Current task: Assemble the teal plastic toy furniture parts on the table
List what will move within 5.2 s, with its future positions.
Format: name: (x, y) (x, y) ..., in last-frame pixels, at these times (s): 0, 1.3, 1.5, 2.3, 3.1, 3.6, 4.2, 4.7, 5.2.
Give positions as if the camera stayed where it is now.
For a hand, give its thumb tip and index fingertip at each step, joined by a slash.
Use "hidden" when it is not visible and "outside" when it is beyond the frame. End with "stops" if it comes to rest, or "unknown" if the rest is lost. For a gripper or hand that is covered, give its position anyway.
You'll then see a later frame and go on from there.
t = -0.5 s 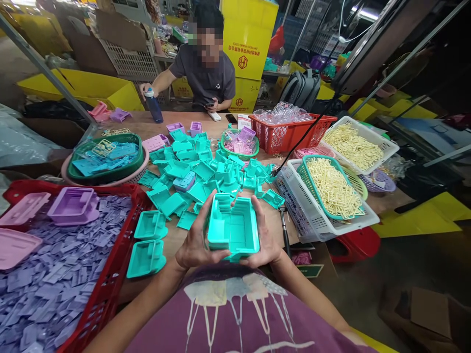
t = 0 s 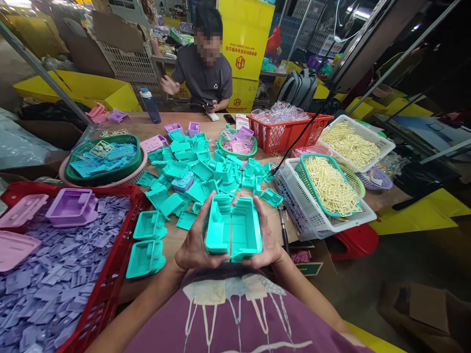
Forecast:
left hand: (231, 255)/(213, 192) (233, 255)/(218, 194) (241, 259)/(221, 196) (232, 253)/(215, 197) (240, 255)/(216, 198) (235, 254)/(214, 200) (220, 245)/(225, 212) (237, 238)/(223, 215) (233, 235)/(228, 209)
right hand: (238, 267)/(253, 197) (237, 261)/(247, 197) (242, 265)/(252, 199) (235, 255)/(242, 196) (242, 260)/(244, 197) (243, 256)/(241, 196) (251, 240)/(238, 195) (249, 211)/(238, 205) (226, 233)/(230, 202)

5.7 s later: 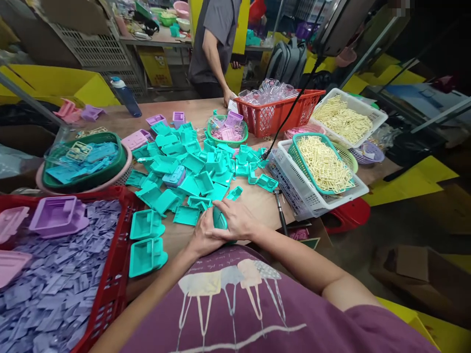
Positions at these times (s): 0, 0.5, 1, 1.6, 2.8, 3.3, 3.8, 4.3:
teal plastic toy body: (220, 219) (221, 216) (228, 213) (229, 222) (225, 220) (222, 210) (243, 227) (246, 217)
left hand: (229, 233)/(220, 210) (227, 231)/(214, 204) (234, 229)/(218, 202) (235, 228)/(231, 211) (225, 232)/(224, 208) (213, 237)/(209, 213) (241, 234)/(237, 227) (244, 217)/(240, 220)
right hand: (208, 236)/(212, 206) (218, 238)/(217, 197) (226, 226)/(228, 192) (228, 211)/(224, 210) (228, 236)/(225, 207) (228, 207)/(229, 192) (272, 218)/(279, 209) (287, 226)/(283, 223)

